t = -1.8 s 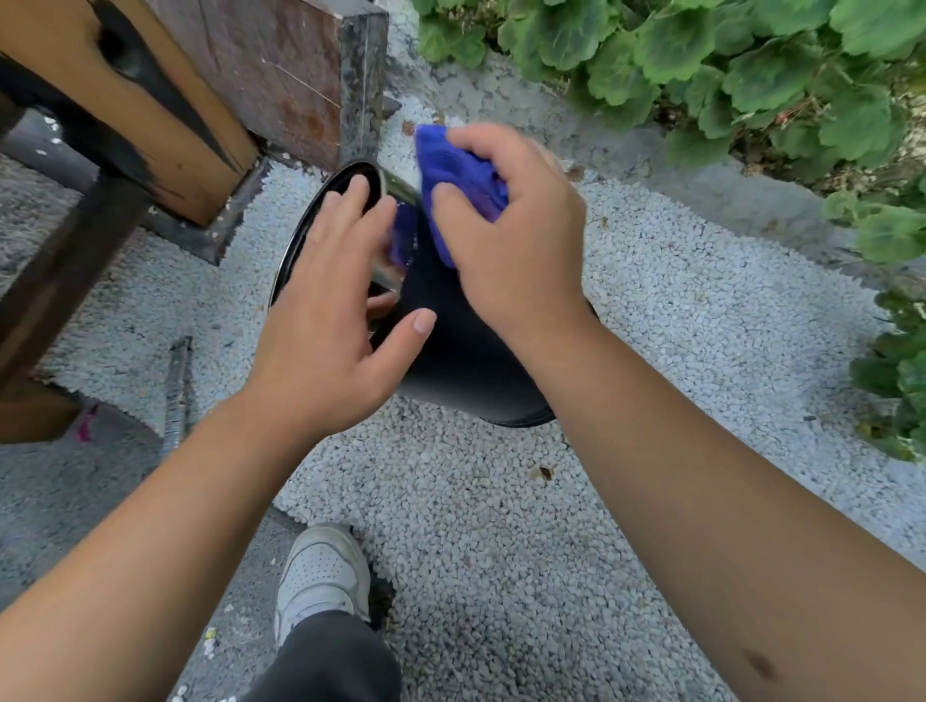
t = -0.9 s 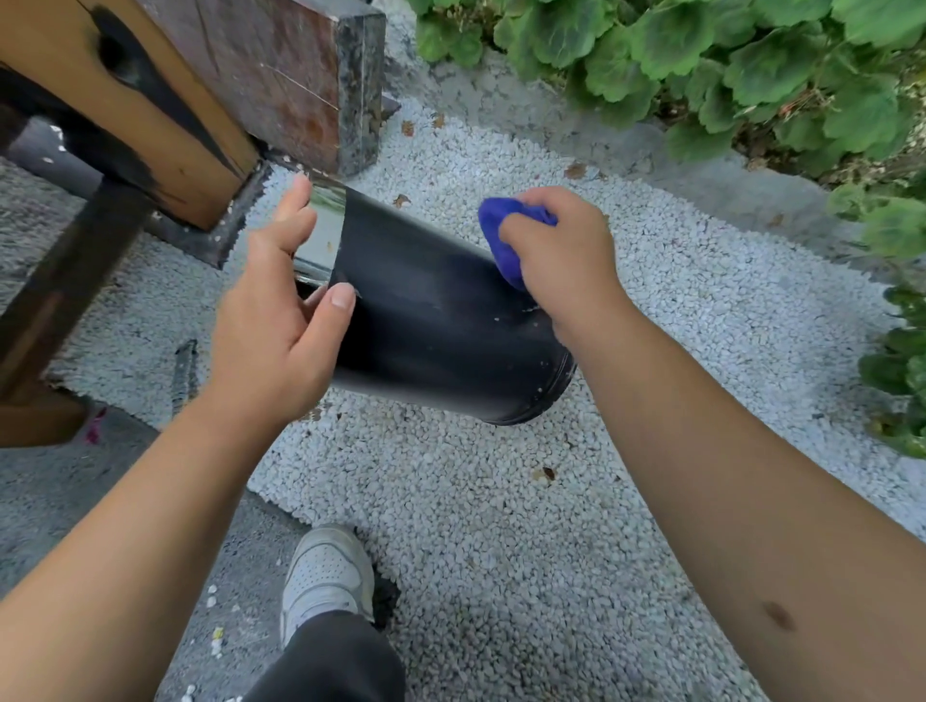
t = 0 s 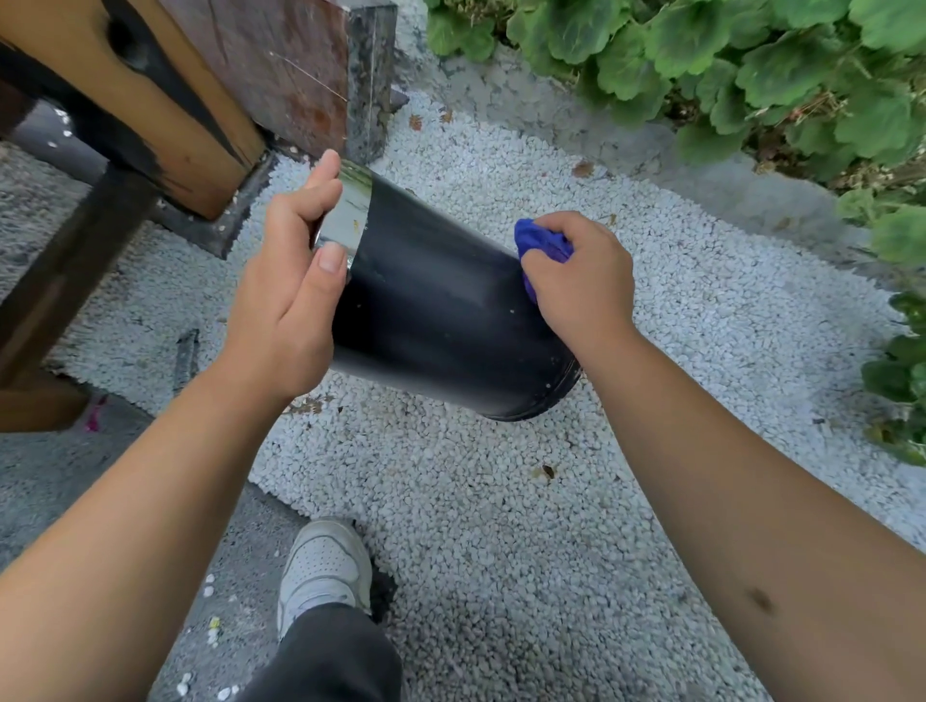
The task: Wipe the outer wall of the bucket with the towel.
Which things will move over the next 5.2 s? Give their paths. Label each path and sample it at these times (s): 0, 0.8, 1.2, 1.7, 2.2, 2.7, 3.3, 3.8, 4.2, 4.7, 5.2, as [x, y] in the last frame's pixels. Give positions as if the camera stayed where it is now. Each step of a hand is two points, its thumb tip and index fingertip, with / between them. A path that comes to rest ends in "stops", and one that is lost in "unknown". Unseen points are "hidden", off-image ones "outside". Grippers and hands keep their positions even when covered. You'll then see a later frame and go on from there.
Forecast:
black bucket with silver rim: [428, 297] [421, 291] [430, 291] [409, 298] [412, 277] [433, 264] [409, 262] [424, 324] [433, 322] [425, 315] [435, 308]
purple-blue towel: [538, 249] [541, 257] [564, 259] [539, 249] [543, 236] [540, 280] [508, 293] [551, 290] [553, 287] [538, 339] [553, 354]
left hand: [335, 239]/[342, 187] [324, 271]/[330, 164] [329, 272]/[301, 314] [353, 264]/[306, 198] [401, 282]/[346, 164] [427, 259]/[382, 144] [326, 293]/[288, 262] [388, 333]/[355, 214] [401, 317]/[364, 219] [388, 292]/[348, 201] [375, 379]/[364, 297]
right hand: [534, 253]/[525, 232] [525, 282]/[524, 244] [554, 275]/[551, 245] [539, 259]/[524, 234] [540, 263]/[530, 224] [520, 328]/[519, 292] [503, 344]/[492, 306] [547, 320]/[540, 281] [550, 315]/[569, 245] [517, 380]/[539, 332] [541, 389]/[556, 337]

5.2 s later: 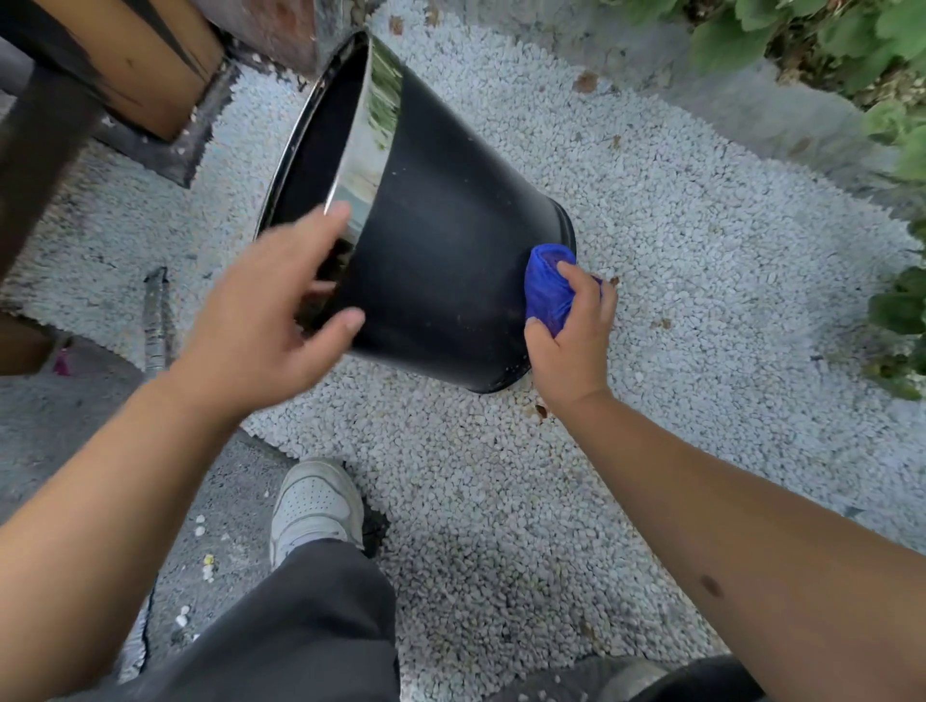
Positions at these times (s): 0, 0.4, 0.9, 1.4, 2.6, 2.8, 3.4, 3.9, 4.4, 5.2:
black bucket with silver rim: [420, 226] [418, 214] [402, 243] [406, 211] [429, 138] [432, 130] [423, 136] [402, 155] [389, 188] [426, 165]
purple-blue towel: [550, 285] [568, 227] [537, 208] [553, 201] [590, 165] [584, 180] [551, 208] [566, 145] [541, 160] [547, 217]
left hand: [354, 306]/[338, 212] [363, 267]/[360, 171] [344, 343]/[348, 200] [382, 256]/[391, 103] [401, 209]/[389, 24] [403, 198]/[401, 7] [404, 185]/[254, 18] [367, 179]/[231, 1] [359, 288]/[299, 138] [379, 249]/[353, 82]
right hand: [536, 323]/[553, 267] [563, 255]/[569, 201] [538, 231]/[535, 180] [555, 231]/[548, 169] [575, 217]/[595, 133] [557, 239]/[583, 159] [542, 272]/[542, 198] [565, 213]/[558, 126] [545, 219]/[537, 141] [536, 282]/[544, 207]

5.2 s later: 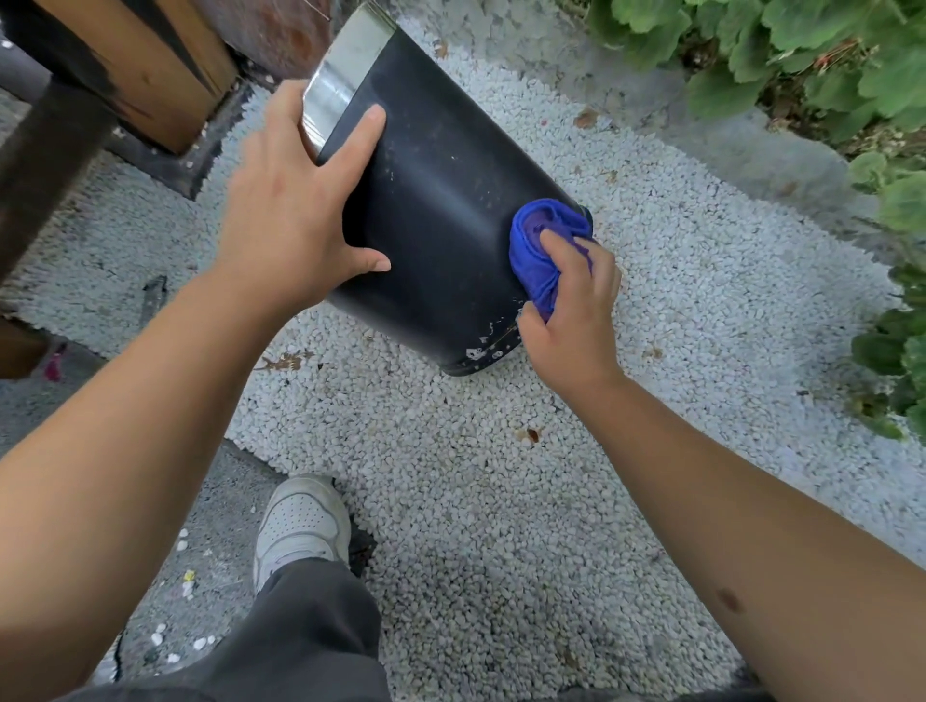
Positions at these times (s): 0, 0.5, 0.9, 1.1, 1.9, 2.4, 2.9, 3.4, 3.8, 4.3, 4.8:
black bucket with silver rim: [431, 195] [429, 194] [380, 253] [391, 250] [386, 238] [369, 242] [381, 242] [378, 220] [380, 215] [388, 225] [420, 196]
purple-blue towel: [546, 249] [538, 248] [536, 253] [540, 251] [482, 300] [488, 266] [519, 250] [516, 246] [490, 261] [517, 248] [504, 261]
left hand: [381, 273]/[365, 115] [378, 230]/[302, 113] [375, 194]/[340, 85] [361, 283]/[364, 168] [359, 261]/[357, 140] [301, 299]/[244, 171] [351, 293]/[355, 157] [385, 253]/[381, 115] [386, 147]/[326, 94] [356, 262]/[291, 97] [396, 195]/[353, 102]
right hand: [533, 310]/[543, 240] [531, 308]/[531, 242] [531, 299]/[531, 234] [531, 296]/[531, 229] [493, 350]/[470, 295] [505, 313]/[476, 261] [527, 285]/[505, 229] [528, 295]/[504, 229] [499, 317]/[481, 248] [527, 301]/[500, 233] [513, 317]/[488, 250]

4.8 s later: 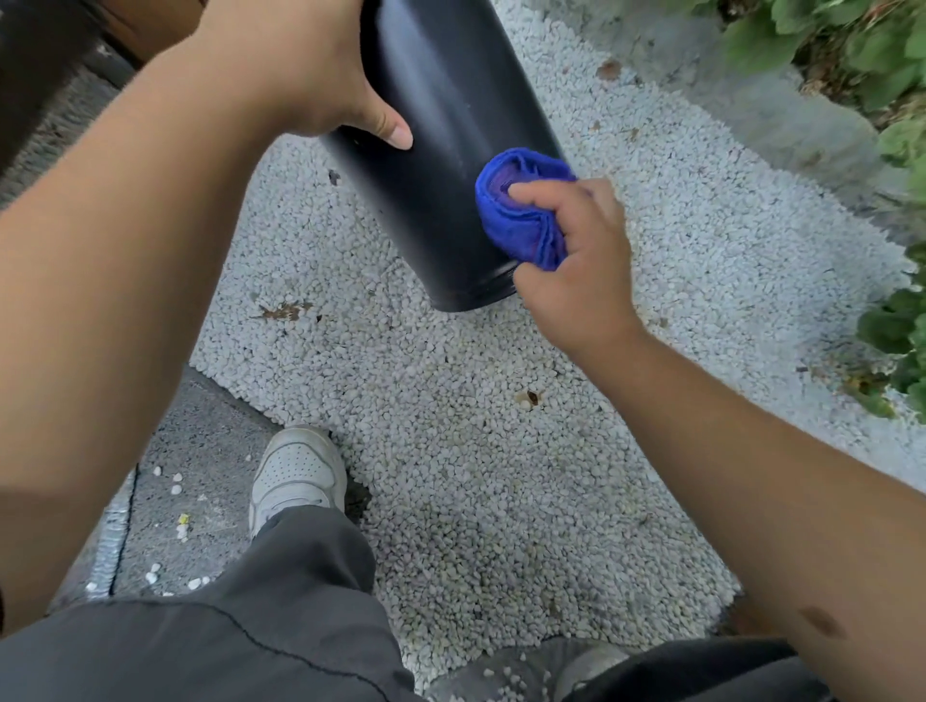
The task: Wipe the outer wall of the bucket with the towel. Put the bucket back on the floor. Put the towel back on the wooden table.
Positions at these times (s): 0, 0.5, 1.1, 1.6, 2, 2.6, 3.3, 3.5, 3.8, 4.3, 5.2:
black bucket with silver rim: [438, 130] [484, 131] [546, 196] [558, 218] [550, 175] [489, 49] [485, 40] stops
purple-blue towel: [524, 207] [462, 438] [757, 261] [742, 349] [752, 218] [682, 70] [574, 262] [580, 265] [561, 294] [543, 287] hidden
left hand: [412, 128]/[369, 18] [457, 141]/outside [617, 342]/[684, 275] [424, 118]/[406, 117] [373, 109]/[349, 117] outside/[311, 34] [555, 190]/[609, 244] [556, 264]/[589, 245] [565, 244]/[590, 248] [497, 268]/[557, 227] unknown
right hand: [528, 268]/[508, 193] [493, 451]/[438, 430] [761, 152]/[722, 232] [676, 280]/[733, 310] [709, 153]/[749, 183] outside/[673, 35] [580, 296]/[582, 159] [617, 284]/[615, 216] [630, 305]/[614, 302] [639, 314]/[596, 218] unknown

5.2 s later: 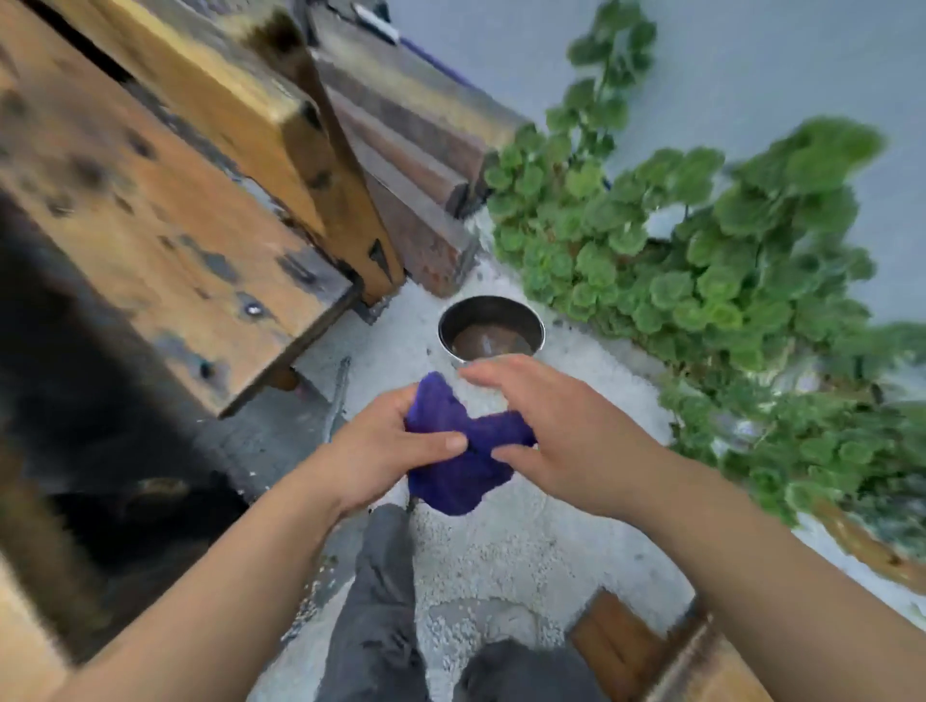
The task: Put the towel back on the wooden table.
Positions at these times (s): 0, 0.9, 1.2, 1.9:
purple-blue towel: [463, 449] outside outside outside
right hand: [498, 451]/[455, 373] outside outside outside

